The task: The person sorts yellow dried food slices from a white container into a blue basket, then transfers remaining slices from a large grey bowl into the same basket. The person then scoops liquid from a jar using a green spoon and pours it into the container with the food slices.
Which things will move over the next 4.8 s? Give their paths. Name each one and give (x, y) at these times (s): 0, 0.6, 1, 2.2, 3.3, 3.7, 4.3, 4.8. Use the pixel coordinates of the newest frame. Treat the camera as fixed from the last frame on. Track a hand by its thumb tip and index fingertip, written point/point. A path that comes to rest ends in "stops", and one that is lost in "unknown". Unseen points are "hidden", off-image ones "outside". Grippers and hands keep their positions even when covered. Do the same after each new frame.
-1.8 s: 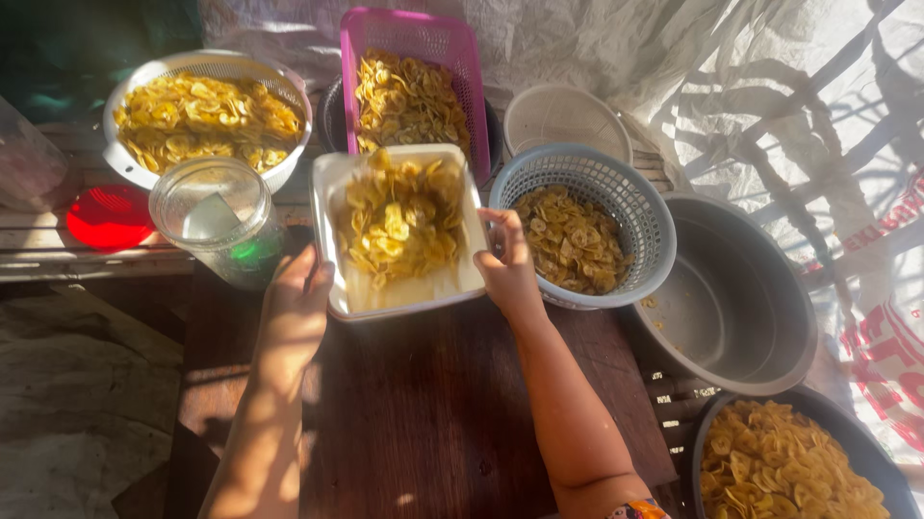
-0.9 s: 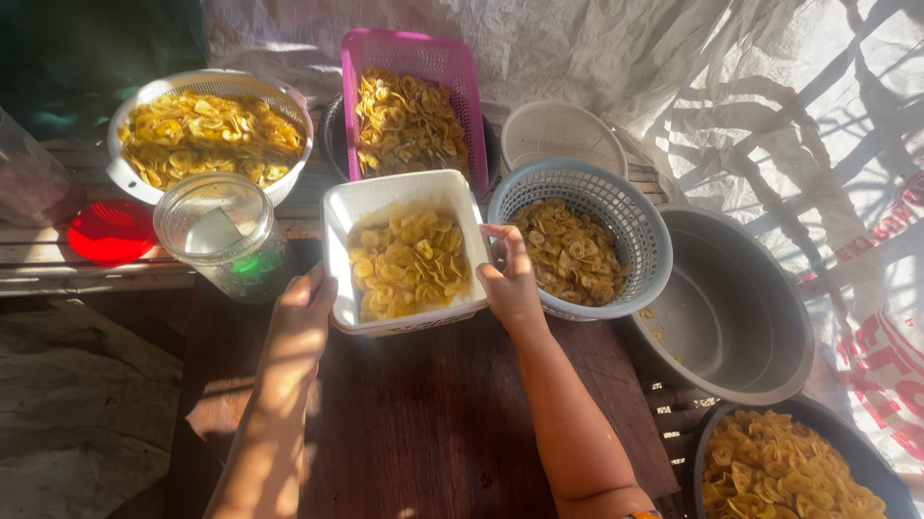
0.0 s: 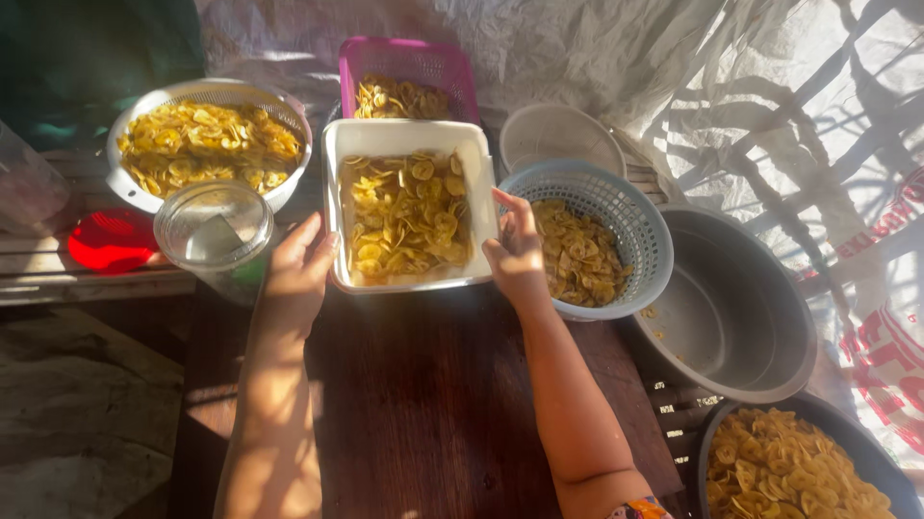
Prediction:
white square plastic container: (411, 206) (411, 221) (414, 199) (405, 232) (410, 242) (410, 199) (405, 222) (409, 211)
left hand: (333, 239)/(333, 221) (341, 243)/(339, 230) (333, 240)/(319, 218) (332, 248)/(327, 230) (341, 259)/(339, 242) (332, 252)/(320, 228) (337, 257)/(334, 233) (333, 255)/(318, 230)
right hand: (489, 248)/(494, 195) (490, 244)/(492, 199) (494, 245)/(507, 197) (481, 248)/(479, 204) (486, 256)/(483, 213) (493, 249)/(501, 201) (483, 251)/(484, 205) (494, 253)/(503, 209)

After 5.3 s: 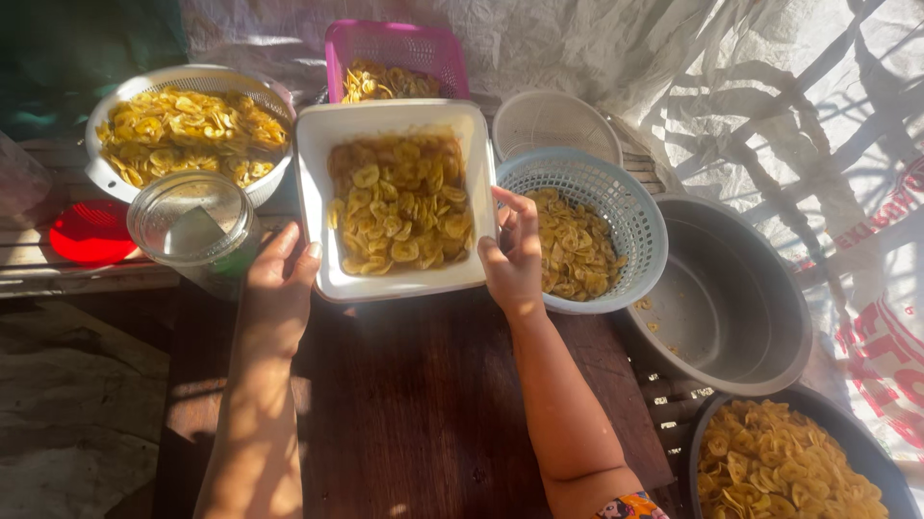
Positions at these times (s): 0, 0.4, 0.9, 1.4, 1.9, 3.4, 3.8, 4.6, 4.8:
white square plastic container: (397, 200) (397, 236) (389, 222) (394, 205) (397, 203) (403, 235) (400, 208) (393, 208) (402, 234)
left hand: (314, 249)/(300, 226) (323, 259)/(326, 244) (320, 254)/(319, 235) (318, 252)/(304, 229) (317, 252)/(303, 226) (333, 260)/(338, 238) (321, 254)/(312, 227) (314, 256)/(301, 229) (332, 265)/(335, 239)
right hand: (486, 244)/(497, 196) (473, 246)/(470, 205) (472, 250)/(473, 208) (481, 244)/(487, 200) (488, 242)/(497, 199) (481, 247)/(482, 212) (485, 244)/(493, 206) (485, 246)/(496, 206) (486, 248)/(485, 209)

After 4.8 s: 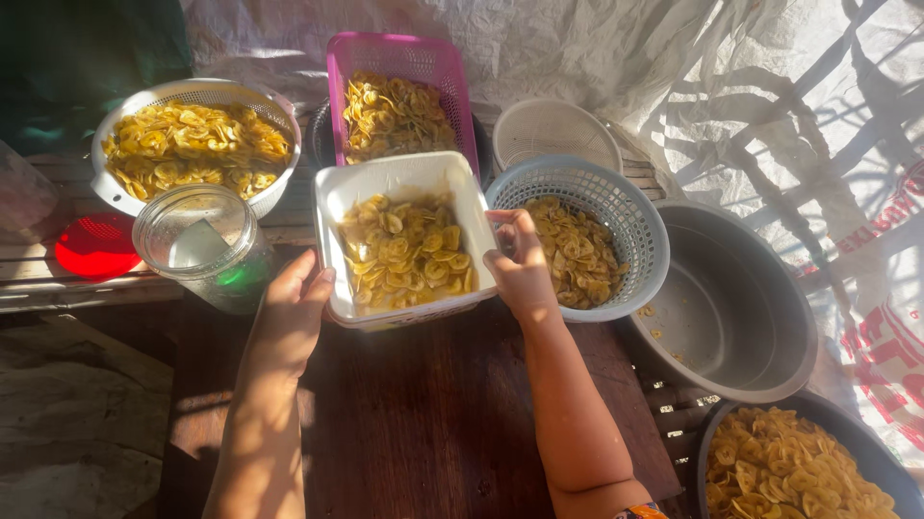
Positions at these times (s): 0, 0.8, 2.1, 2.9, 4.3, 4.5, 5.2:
left hand: (336, 270)/(339, 244) (337, 271)/(344, 249) (336, 276)/(349, 259) (335, 277)/(346, 262) (336, 268)/(337, 237) (330, 271)/(321, 239) (335, 270)/(331, 234)

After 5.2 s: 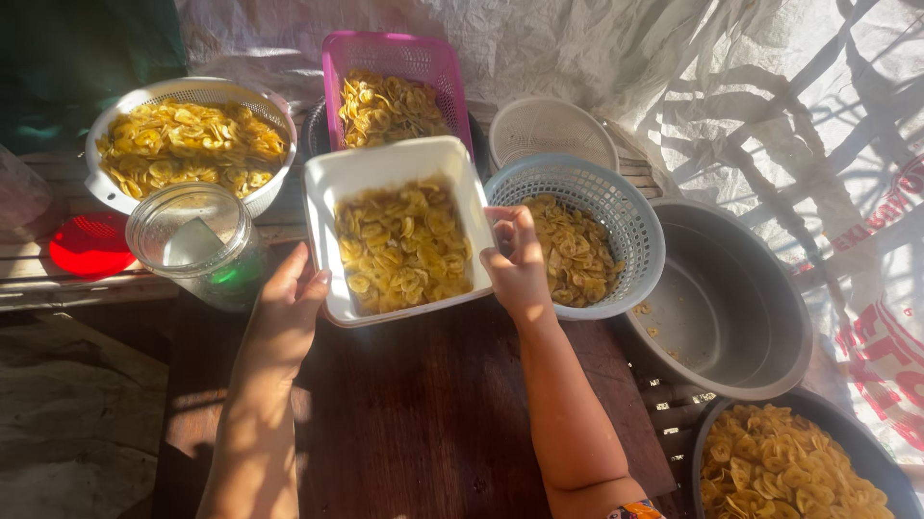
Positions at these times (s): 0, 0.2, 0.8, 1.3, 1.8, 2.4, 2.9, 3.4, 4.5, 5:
white square plastic container: (400, 231) (401, 253) (399, 246) (399, 254) (396, 242) (398, 256) (395, 247) (393, 224) (390, 224) (392, 213)
left hand: (331, 273)/(327, 238) (331, 280)/(335, 253) (331, 273)/(329, 243) (331, 274)/(336, 247) (328, 276)/(331, 247) (332, 277)/(338, 252) (327, 276)/(329, 248) (324, 271)/(316, 243) (323, 269)/(319, 242) (317, 266)/(304, 237)

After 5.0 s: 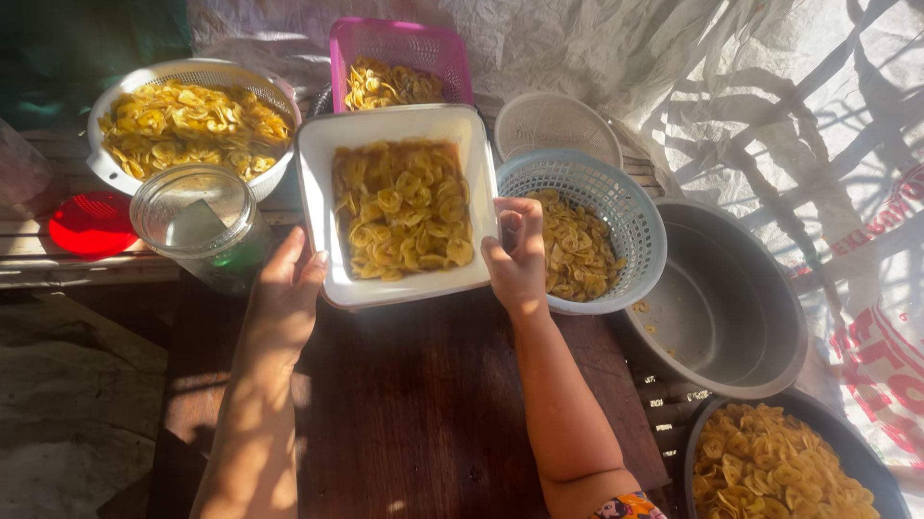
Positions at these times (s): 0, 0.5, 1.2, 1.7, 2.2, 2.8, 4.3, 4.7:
white square plastic container: (399, 206) (404, 221) (400, 230) (404, 214) (399, 209) (404, 214) (405, 239) (401, 212)
left hand: (323, 257)/(309, 228) (330, 263)/(321, 237) (336, 263)/(346, 242) (330, 263)/(321, 238) (324, 258)/(310, 231) (332, 265)/(323, 237) (336, 269)/(336, 238) (329, 262)/(318, 232)

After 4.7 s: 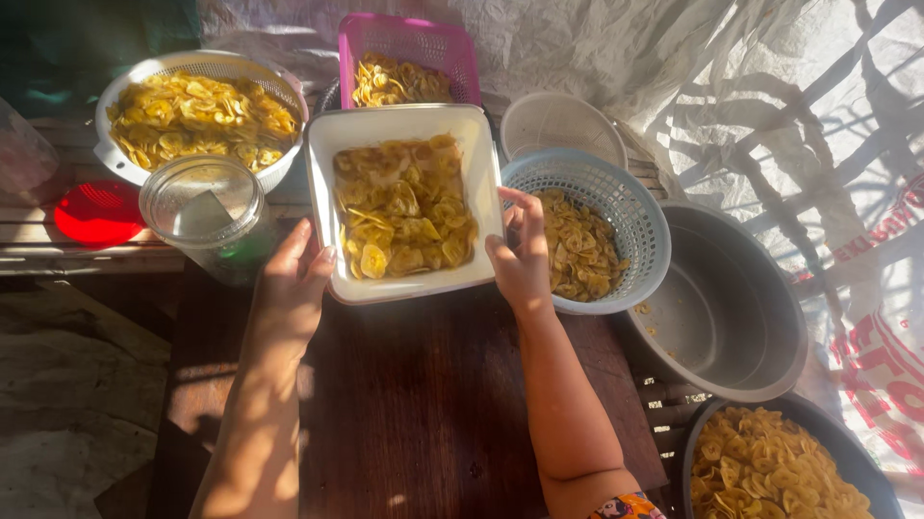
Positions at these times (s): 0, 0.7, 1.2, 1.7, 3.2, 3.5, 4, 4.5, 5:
white square plastic container: (406, 203) (410, 244) (402, 239) (399, 219) (407, 219) (406, 215) (403, 236) (536, 110) (659, 114)
left hand: (332, 252)/(323, 222) (345, 266)/(350, 243) (335, 262)/(342, 241) (336, 259)/(341, 244) (339, 257)/(340, 231) (336, 260)/(338, 242) (336, 266)/(345, 251) (441, 161)/(412, 122) (497, 245)/(480, 218)
right hand: (492, 244)/(503, 198) (486, 252)/(481, 211) (478, 251)/(475, 211) (483, 247)/(483, 203) (489, 243)/(491, 203) (492, 244)/(496, 201) (480, 247)/(481, 208) (618, 160)/(637, 99) (684, 178)/(681, 135)

